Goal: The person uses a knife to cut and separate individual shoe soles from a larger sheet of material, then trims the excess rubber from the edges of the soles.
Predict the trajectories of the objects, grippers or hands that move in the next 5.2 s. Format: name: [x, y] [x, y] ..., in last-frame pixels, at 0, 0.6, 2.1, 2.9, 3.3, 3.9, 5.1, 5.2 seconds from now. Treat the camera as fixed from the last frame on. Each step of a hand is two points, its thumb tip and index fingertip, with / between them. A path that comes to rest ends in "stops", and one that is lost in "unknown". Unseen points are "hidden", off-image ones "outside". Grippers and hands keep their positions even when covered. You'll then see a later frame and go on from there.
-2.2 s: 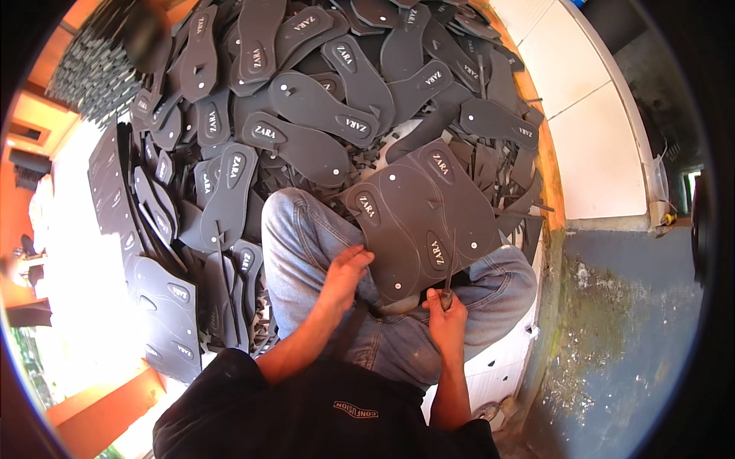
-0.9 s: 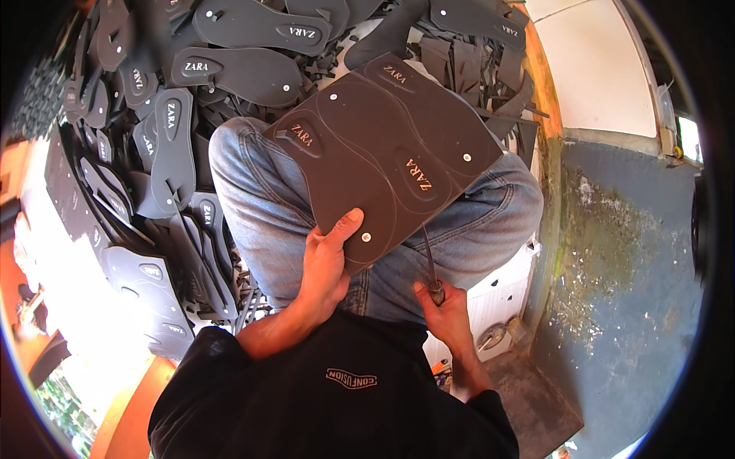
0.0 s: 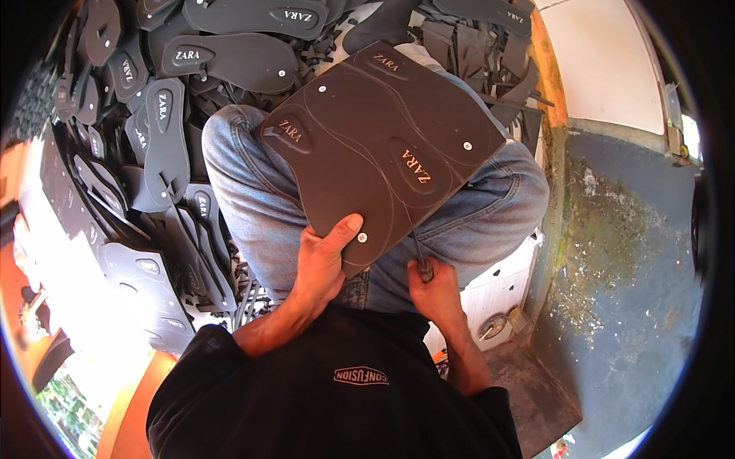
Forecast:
knife: [418, 250] [410, 238] hidden hidden [295, 96] [409, 97] [422, 130] [430, 126]
black rubber sheet of soles: [381, 153] [379, 156] [373, 164] [369, 165] [372, 162] [397, 126] stops
black rubber sole: hidden hidden hidden hidden hidden [268, 240] [328, 259] [328, 257]
left hand: [355, 213]/[358, 209] [354, 218]/[355, 209] [344, 233]/[345, 214] [345, 234]/[347, 216] [341, 232]/[347, 216] [156, 245]/[200, 223] [345, 196]/[355, 200] [345, 187]/[355, 196]
right hand: [412, 264]/[417, 275] [404, 248]/[407, 254] [363, 190]/[366, 164] [335, 162]/[345, 145] [331, 139]/[341, 130] [359, 160]/[355, 161] [380, 171]/[384, 178] [382, 173]/[384, 182]

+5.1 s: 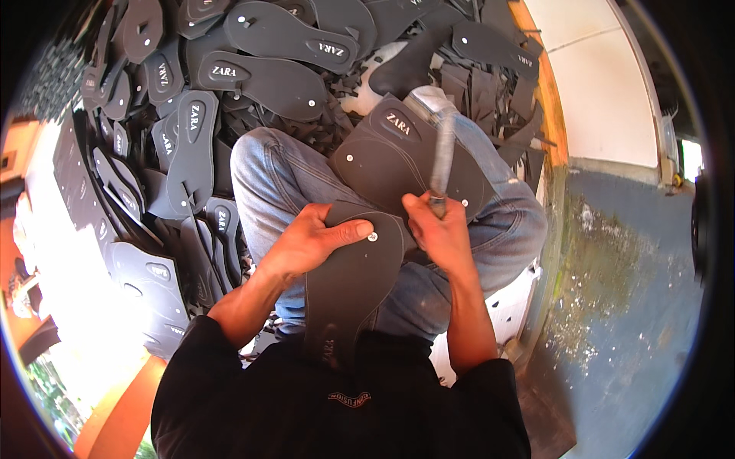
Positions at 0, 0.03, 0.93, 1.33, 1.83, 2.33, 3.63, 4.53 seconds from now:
knife: [441, 170] [448, 167] [458, 272] [442, 262] [432, 215] [412, 252] [517, 196] [449, 213]
black rubber sole: [350, 281] [350, 279] [387, 196] [370, 202] [355, 227] [354, 278] [375, 173] [374, 149]
left hand: [372, 225]/[378, 229] [372, 217]/[378, 226] [419, 219]/[423, 231] [407, 237]/[409, 238] [357, 244]/[364, 236] [350, 191]/[353, 207] [414, 209]/[418, 213] [424, 147]/[424, 163]
right hand: [401, 205]/[403, 211] [404, 206]/[403, 215] [448, 278]/[456, 298] [436, 272]/[443, 283] [401, 255]/[404, 263] [403, 265]/[419, 279] [460, 202]/[454, 217] [440, 228]/[446, 248]

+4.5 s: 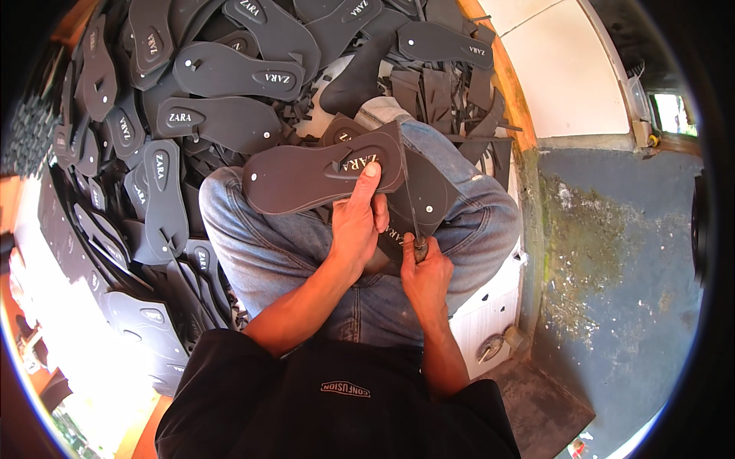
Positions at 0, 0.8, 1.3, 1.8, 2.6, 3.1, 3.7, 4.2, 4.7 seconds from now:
knife: [415, 220] [406, 213] [408, 184] [413, 266] [423, 229] [415, 230] [458, 234] [452, 263] [424, 274]
black rubber sheet of soles: [413, 184] [413, 184] [413, 184] [413, 184] [413, 184] [413, 184] [375, 194] [345, 184] [349, 206]
black rubber sole: [325, 174] [324, 183] [323, 219] [321, 227] [310, 233] outside hidden hidden hidden
left hand: [373, 164]/[377, 179] [371, 183]/[375, 191] [368, 231]/[371, 235] [356, 252]/[362, 255] [349, 278]/[354, 274] [223, 46]/[235, 44] [390, 226]/[389, 226] [336, 229]/[340, 221] [339, 227]/[347, 227]
right hand: [408, 237]/[417, 254] [396, 234]/[404, 243] [401, 203]/[407, 209] [406, 278]/[415, 291] [402, 249]/[407, 261] [398, 244]/[404, 254] [426, 248]/[424, 260] [422, 285]/[425, 296] [411, 297]/[422, 306]

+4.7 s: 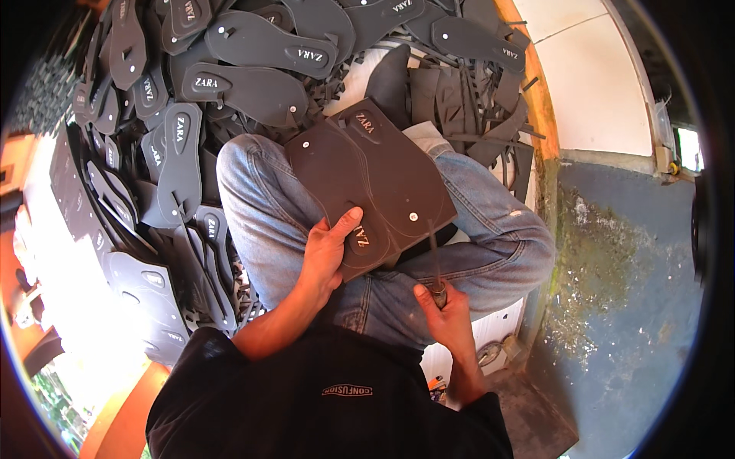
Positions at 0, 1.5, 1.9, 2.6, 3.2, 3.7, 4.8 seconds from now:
knife: [435, 266] [407, 246] hidden hidden [337, 131] [321, 123] [386, 259]
black rubber sheet of soles: [370, 186] [359, 166] [357, 165] [352, 166] [344, 180] hidden hidden
black rubber sole: hidden hidden hidden hidden hidden [306, 212] [322, 283]
left hand: [356, 207]/[364, 208] [361, 202]/[366, 202] [360, 200]/[366, 200] [356, 196]/[362, 195] [335, 213]/[344, 210] [305, 252]/[314, 250] [320, 211]/[328, 217]
right hand: [420, 288]/[429, 299] [403, 250]/[407, 252] [380, 236]/[387, 222] [361, 210]/[370, 195] [365, 181]/[373, 173] [343, 168]/[353, 170] [385, 268]/[396, 275]

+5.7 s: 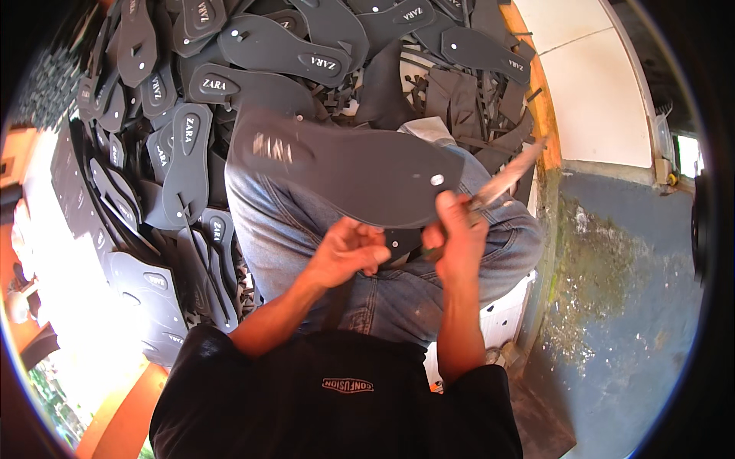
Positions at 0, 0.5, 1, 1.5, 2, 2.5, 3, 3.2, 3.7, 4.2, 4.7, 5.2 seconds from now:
knife: [500, 184] [443, 260] [447, 196] [401, 258] [398, 258] [454, 208] [437, 259] [426, 265] [418, 244] [435, 226] [460, 235] [403, 267]
black rubber sole: [350, 166] [385, 193] [342, 211] [309, 269] [326, 291] [325, 214] [377, 184] [377, 194] [354, 205] outside outside outside
black rubber sole: [400, 241] [400, 241] [400, 241] [400, 241] [400, 241] [400, 241] [400, 241] [400, 241] [400, 241] [400, 241] [376, 172] [331, 299]
left hand: [370, 235]/[378, 226] [390, 218]/[401, 225] [371, 253]/[376, 256] [304, 183]/[316, 189] [347, 217]/[352, 224] [259, 168]/[272, 166] [386, 216]/[387, 237] [395, 227]/[396, 250] [388, 246]/[389, 263] [319, 63]/[308, 63] [327, 108]/[328, 105] [354, 211]/[348, 220]
right hand: [445, 194]/[443, 213] [433, 267]/[442, 286] [412, 227]/[412, 242] [384, 279]/[395, 289] [391, 268]/[403, 277] [429, 222]/[432, 237] [427, 266]/[436, 283] [420, 277]/[429, 290] [412, 247]/[419, 254] [422, 240]/[428, 256] [431, 245]/[435, 262] [396, 277]/[408, 289]

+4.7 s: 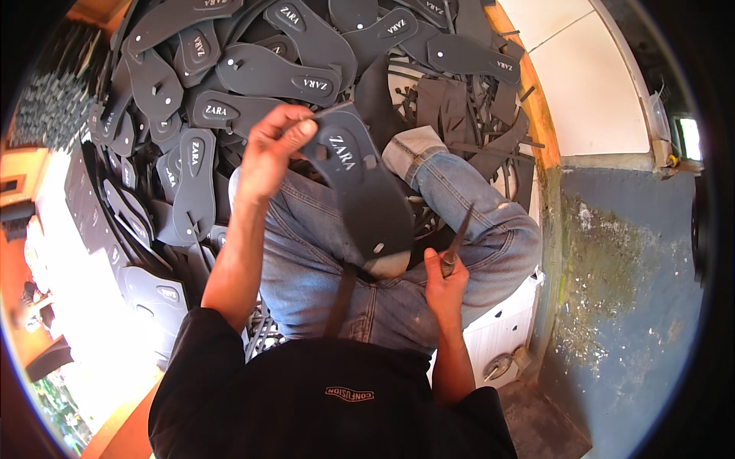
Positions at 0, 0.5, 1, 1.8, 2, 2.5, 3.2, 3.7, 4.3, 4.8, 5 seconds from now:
knife: [457, 241] [402, 275] [420, 218] [436, 276] [432, 278] [405, 246] [425, 308] [406, 246] [406, 277] [399, 275] [378, 228]
black rubber sole: [362, 184] [329, 305] [337, 303] [354, 209] [354, 209] [330, 229] [330, 231] [328, 235] [318, 291] [331, 298] [340, 302]
left hand: [317, 127]/[318, 124] [347, 221]/[343, 230] [365, 227]/[360, 234] [384, 229]/[392, 237] [385, 232]/[392, 239] [359, 269]/[364, 272] [354, 271]/[360, 273] [353, 279]/[360, 281] [310, 207]/[312, 222] [340, 225]/[335, 238] [356, 235]/[347, 245]
right hand: [428, 252]/[434, 269] [395, 284]/[408, 296] [394, 236]/[397, 246] [426, 281]/[435, 300] [422, 286]/[430, 304] [395, 259]/[404, 265] [416, 314]/[428, 324] [386, 268]/[393, 271] [389, 285]/[404, 294] [393, 280]/[403, 288] [382, 242]/[392, 239]

